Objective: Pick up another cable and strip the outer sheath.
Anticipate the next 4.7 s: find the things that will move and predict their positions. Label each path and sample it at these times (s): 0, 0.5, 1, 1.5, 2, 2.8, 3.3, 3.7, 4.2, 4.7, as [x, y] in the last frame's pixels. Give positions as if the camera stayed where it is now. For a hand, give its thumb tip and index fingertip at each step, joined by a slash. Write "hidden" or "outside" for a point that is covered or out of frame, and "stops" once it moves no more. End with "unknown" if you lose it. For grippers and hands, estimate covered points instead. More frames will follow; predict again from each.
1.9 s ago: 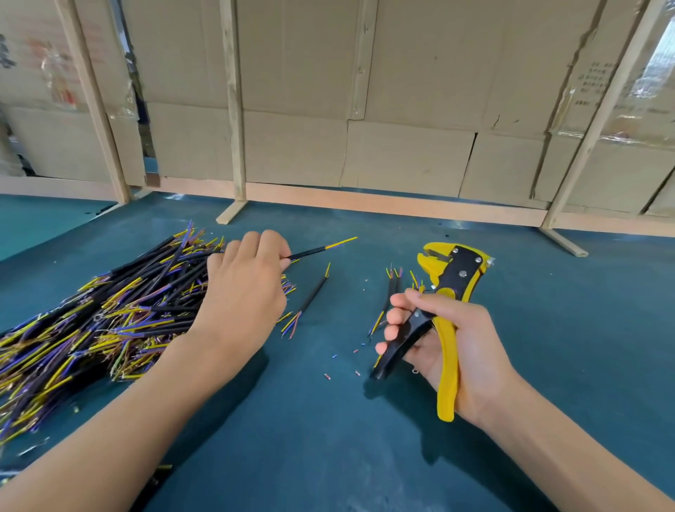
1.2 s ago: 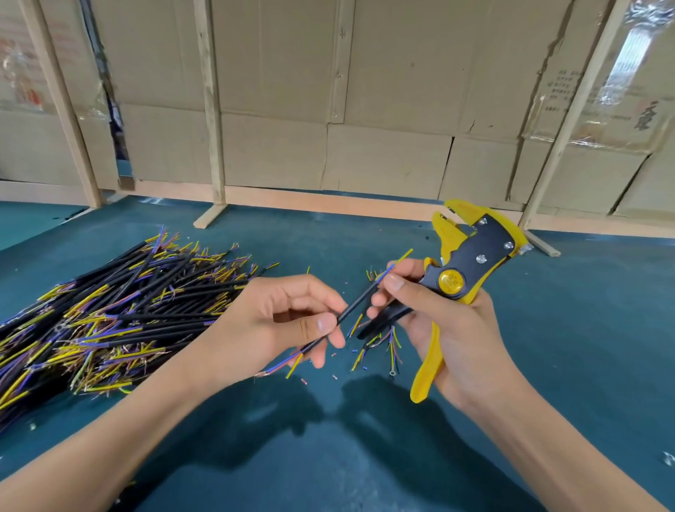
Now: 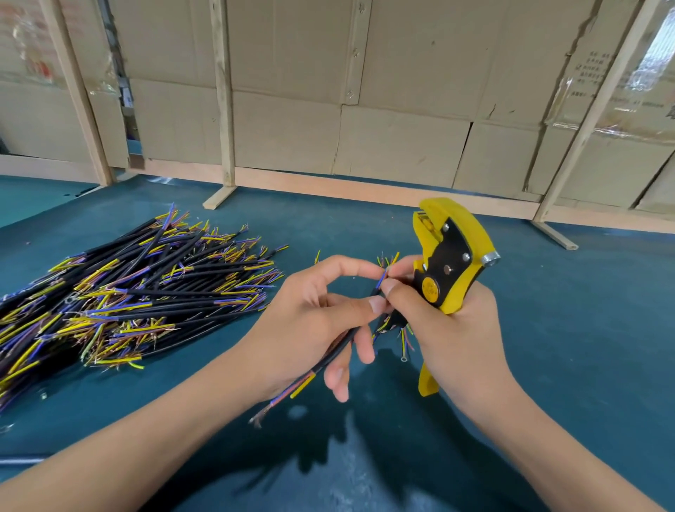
yellow and black wire stripper: [432, 288] [415, 293] [400, 304] [419, 291] [442, 280] [434, 282] [449, 275] stops
short black cable with colored wires: [343, 342] [321, 284] [318, 276] [350, 237] [333, 235] [265, 215] [266, 244] [293, 258] [301, 268] [302, 279]
left hand: [383, 302]/[390, 281] [321, 237]/[330, 234] [316, 230]/[312, 229] [362, 281]/[367, 248] [359, 281]/[374, 259] [333, 243]/[327, 220] [346, 251]/[332, 234] [372, 279]/[361, 263] [365, 306]/[368, 294] [344, 274]/[345, 277]
right hand: [388, 283]/[388, 281] [351, 308]/[368, 300] [337, 334]/[354, 323] [354, 317]/[373, 299] [375, 290]/[399, 279] [376, 287]/[376, 301] [393, 262]/[382, 266] [383, 288]/[389, 268] [388, 289]/[396, 271] [403, 255]/[395, 277]

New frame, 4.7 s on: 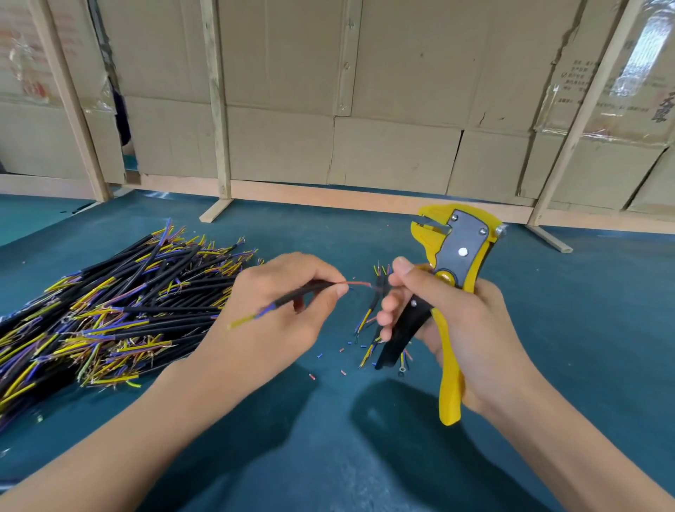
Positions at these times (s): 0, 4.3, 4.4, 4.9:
yellow and black wire stripper: [444, 281] [387, 311] [387, 313] [394, 314]
short black cable with colored wires: [297, 292] [266, 298] [267, 294] [282, 278]
left hand: [339, 287]/[341, 289] [309, 271]/[320, 265] [309, 268]/[319, 264] [318, 265]/[331, 266]
right hand: [397, 266]/[389, 289] [352, 352]/[356, 370] [349, 354]/[353, 374] [351, 348]/[355, 370]

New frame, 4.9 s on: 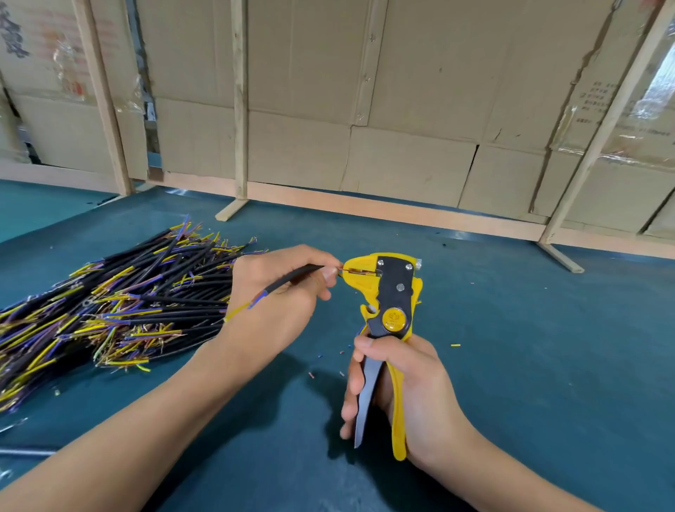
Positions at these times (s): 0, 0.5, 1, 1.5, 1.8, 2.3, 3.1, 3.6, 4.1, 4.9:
yellow and black wire stripper: [393, 319] [393, 322] [419, 326] [402, 328] [402, 332] [399, 339] [403, 338] [408, 339] [418, 329] [417, 329]
short black cable with colored wires: [289, 278] [275, 302] [213, 236] [247, 274] [253, 278] [258, 280] [266, 289] [271, 292] [278, 303] [265, 263]
left hand: [324, 267]/[336, 269] [307, 268]/[318, 271] [262, 215]/[278, 208] [313, 274]/[322, 273] [318, 273]/[330, 267] [325, 281]/[336, 274] [337, 280]/[343, 271] [336, 279]/[346, 268] [343, 286]/[349, 276] [324, 260]/[332, 255]
right hand: [350, 349]/[352, 370] [360, 368]/[365, 387] [369, 360]/[373, 369] [360, 355]/[351, 357] [360, 358]/[352, 358] [364, 369]/[352, 369] [369, 373]/[357, 377] [377, 377]/[365, 382] [394, 365]/[384, 377] [395, 369]/[380, 382]

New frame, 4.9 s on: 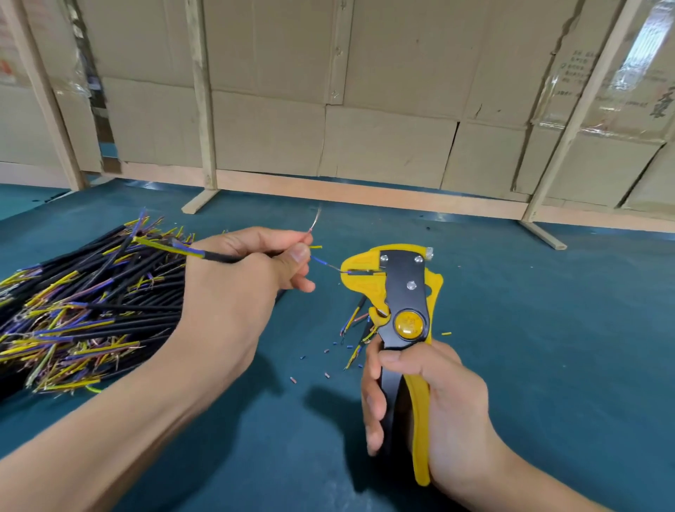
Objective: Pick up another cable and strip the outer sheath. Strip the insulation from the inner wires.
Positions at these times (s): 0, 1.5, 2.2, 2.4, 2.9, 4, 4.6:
yellow and black wire stripper: [408, 324] [443, 312] [429, 309] [414, 314] [449, 301] [488, 278] [414, 311]
short black cable with colored wires: [230, 259] [373, 304] [363, 312] stops
short black cable with colored wires: hidden hidden [302, 246] [291, 282] [311, 317] [300, 278] [315, 289]
left hand: [300, 251]/[308, 246] [366, 274]/[351, 287] [299, 230]/[314, 217] [263, 288]/[318, 254] [300, 322]/[337, 294] [312, 337]/[314, 336] [336, 350]/[343, 339]
right hand: [386, 374]/[369, 387] [402, 325]/[382, 335] [386, 328]/[373, 335] [362, 341]/[353, 338] [378, 325]/[378, 312] [425, 279]/[428, 287] [351, 356]/[355, 339]

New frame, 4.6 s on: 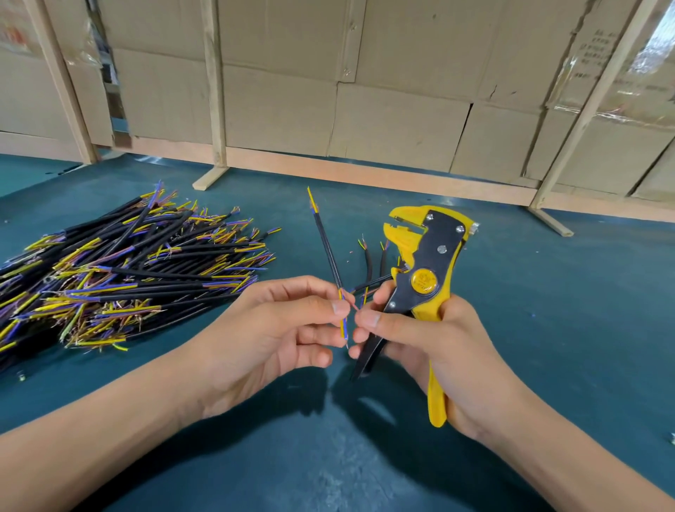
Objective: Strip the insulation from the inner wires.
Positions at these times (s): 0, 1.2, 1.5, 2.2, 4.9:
yellow and black wire stripper: [424, 282] [443, 274] [445, 272] [387, 319] [396, 328]
short black cable with colored wires: [330, 259] [308, 284] [305, 276] [228, 243] [250, 209]
left hand: [349, 316]/[355, 307] [359, 310]/[362, 334] [361, 319]/[368, 326] [298, 251]/[321, 262] [298, 261]/[312, 287]
right hand: [362, 322]/[366, 308] [382, 299]/[388, 290] [390, 290]/[393, 291] [337, 356]/[334, 353] [338, 354]/[342, 361]

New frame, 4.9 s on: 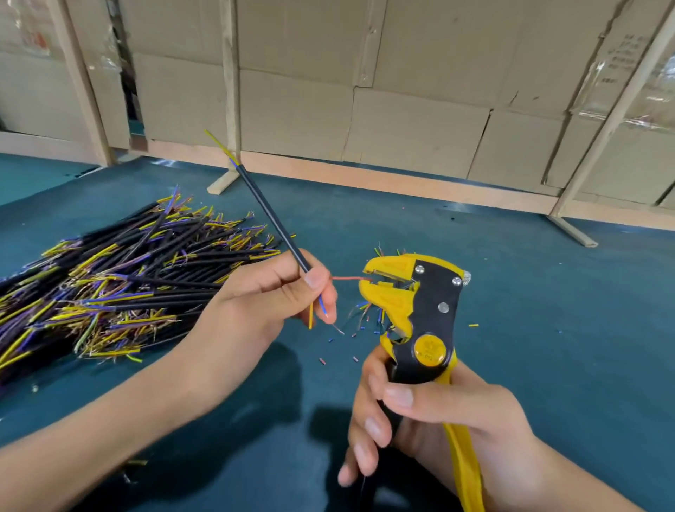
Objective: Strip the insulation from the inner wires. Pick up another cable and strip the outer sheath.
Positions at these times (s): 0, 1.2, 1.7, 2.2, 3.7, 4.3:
yellow and black wire stripper: [428, 350] [467, 329] [460, 324] [456, 320] [485, 288] [420, 320]
short black cable with colored wires: [274, 220] [103, 140] [377, 259] hidden hidden hidden
short black cable with colored wires: hidden hidden hidden hidden [342, 353] [350, 321]
left hand: [323, 276]/[336, 304] [204, 182]/[225, 205] [364, 292]/[374, 317] [350, 249]/[325, 241] [382, 295]/[397, 274] [341, 246]/[339, 245]
right hand: [366, 378]/[369, 384] [412, 353]/[428, 380] unknown

